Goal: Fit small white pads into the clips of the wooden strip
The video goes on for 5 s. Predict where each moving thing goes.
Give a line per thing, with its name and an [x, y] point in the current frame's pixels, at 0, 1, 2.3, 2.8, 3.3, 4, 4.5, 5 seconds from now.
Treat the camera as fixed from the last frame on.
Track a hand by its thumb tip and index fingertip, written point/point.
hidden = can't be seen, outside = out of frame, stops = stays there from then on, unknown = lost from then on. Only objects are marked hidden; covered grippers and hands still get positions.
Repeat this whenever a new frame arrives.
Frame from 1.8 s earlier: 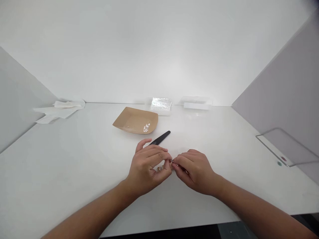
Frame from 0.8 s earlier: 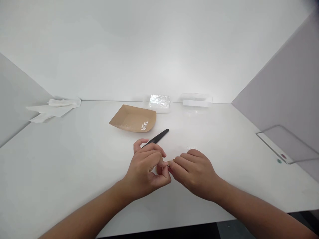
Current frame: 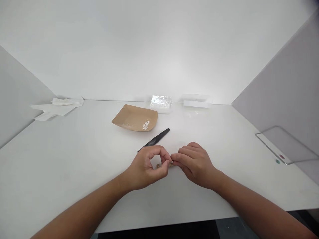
left hand: [167, 164]/[168, 167] [171, 161]/[171, 165] [165, 164]/[168, 168] [170, 166]/[168, 171] [174, 158]/[173, 163] [176, 165]/[170, 164] [173, 166]/[171, 169] [167, 167]/[167, 168]
right hand: [176, 159]/[173, 161] [179, 154]/[176, 158] [177, 158]/[177, 162] [176, 158]/[174, 162] [179, 155]/[175, 159] [179, 155]/[175, 158] [180, 154]/[176, 159] [178, 157]/[175, 160]

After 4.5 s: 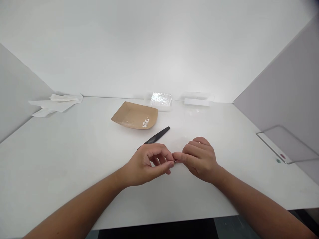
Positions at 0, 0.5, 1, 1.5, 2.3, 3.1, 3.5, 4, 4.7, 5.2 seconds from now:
small white pad: [174, 161] [171, 161] [171, 157] [175, 156] [176, 165] [182, 152] [184, 143] [183, 141] [184, 141] [181, 144]
left hand: [173, 164]/[171, 167] [167, 165]/[166, 166] [168, 159]/[167, 160] [168, 154]/[165, 157] [168, 167]/[170, 168] [165, 166]/[169, 167] [165, 161]/[166, 163] [167, 157]/[167, 161] [148, 129]/[144, 130] [135, 121]/[137, 120]
right hand: [180, 152]/[176, 157] [178, 155]/[175, 158] [180, 154]/[174, 155] [180, 153]/[176, 155] [180, 164]/[176, 171] [185, 151]/[183, 163] [187, 144]/[183, 154] [186, 141]/[183, 152] [187, 142]/[183, 151] [184, 146]/[179, 151]

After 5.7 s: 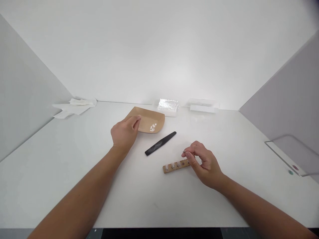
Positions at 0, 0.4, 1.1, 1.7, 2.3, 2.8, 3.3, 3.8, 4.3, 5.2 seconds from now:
small white pad: [184, 153] [183, 152] [181, 158] [182, 160] [184, 163] [181, 164] stops
left hand: [136, 120]/[139, 119] [148, 128]/[155, 125] [180, 163]/[181, 156] [180, 163]/[183, 160] [182, 167]/[184, 165] [179, 168]/[180, 167] [179, 168]/[180, 168] [178, 167]/[180, 168] [176, 166]/[179, 168] [174, 165]/[177, 168]
right hand: [187, 154]/[183, 159] [186, 154]/[181, 156] [182, 156]/[181, 157] [179, 164]/[181, 163] [185, 169]/[185, 163] [178, 170]/[181, 166] stops

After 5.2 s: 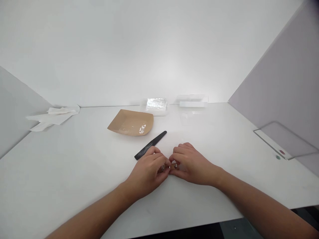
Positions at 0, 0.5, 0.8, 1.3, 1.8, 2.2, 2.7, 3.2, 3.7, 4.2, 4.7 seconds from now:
left hand: [166, 168]/[168, 170] [169, 169]/[168, 169] [169, 172]/[167, 164] [150, 150]/[156, 151] [164, 175]/[162, 166] [165, 173]/[162, 168] [165, 172]/[164, 167] [167, 176]/[167, 160] [165, 176]/[169, 165] [166, 178]/[166, 170] [168, 176]/[165, 168]
right hand: [170, 171]/[174, 169] [171, 175]/[173, 167] [180, 162]/[185, 157] [187, 163]/[192, 159] [187, 163]/[189, 158] [186, 163]/[189, 158] [187, 164]/[189, 158] [186, 175]/[181, 160] [177, 172]/[173, 167] stops

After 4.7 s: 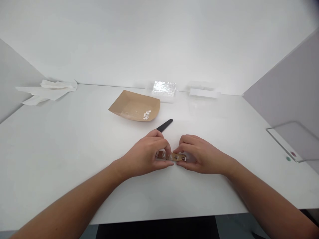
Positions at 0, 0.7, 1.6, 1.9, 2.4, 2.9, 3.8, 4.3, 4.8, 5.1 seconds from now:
clear sheet of white pads: [206, 161] [206, 161] [205, 156] [204, 155] [203, 158] [203, 158] [204, 161] [192, 182] [192, 168] [185, 163]
left hand: [172, 165]/[169, 157] [159, 148]/[159, 148] [159, 147]/[164, 147] [160, 147]/[164, 146] [160, 147]/[165, 145] [160, 147]/[164, 142] [160, 148]/[165, 138] [176, 169]/[180, 162] [183, 177]/[189, 175] [176, 159]/[182, 158]
right hand: [181, 163]/[177, 157] [199, 148]/[201, 140] [193, 148]/[192, 140] [195, 146]/[192, 141] [192, 149]/[189, 139] [195, 159]/[197, 142] [196, 164]/[203, 157] [202, 201]/[202, 173] [185, 181]/[197, 158] [188, 155]/[190, 143]

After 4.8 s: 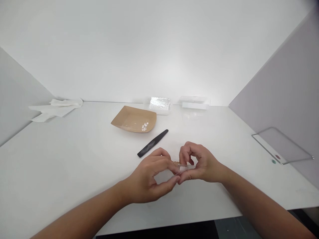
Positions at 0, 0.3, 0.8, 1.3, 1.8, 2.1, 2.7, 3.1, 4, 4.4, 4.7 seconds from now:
clear sheet of white pads: [184, 171] [177, 167] [174, 156] [177, 153] [182, 148] [180, 155] [179, 160] [182, 169] [190, 180] [191, 184] [191, 184]
left hand: [177, 180]/[182, 178] [171, 165]/[176, 163] [165, 152]/[167, 151] [164, 146]/[167, 149] [166, 152]/[164, 140] [165, 154]/[159, 142] [167, 160]/[170, 153] [169, 164]/[171, 159] [169, 166]/[176, 166] [171, 168]/[174, 165] [171, 169]/[175, 168]
right hand: [180, 185]/[190, 163] [181, 160]/[183, 150] [185, 148]/[182, 136] [184, 143]/[185, 139] [188, 135]/[188, 135] [185, 140]/[185, 142] [177, 163]/[177, 161] [177, 162]/[175, 165] [177, 165]/[176, 167] [178, 167]/[176, 169] [178, 169]/[176, 170]

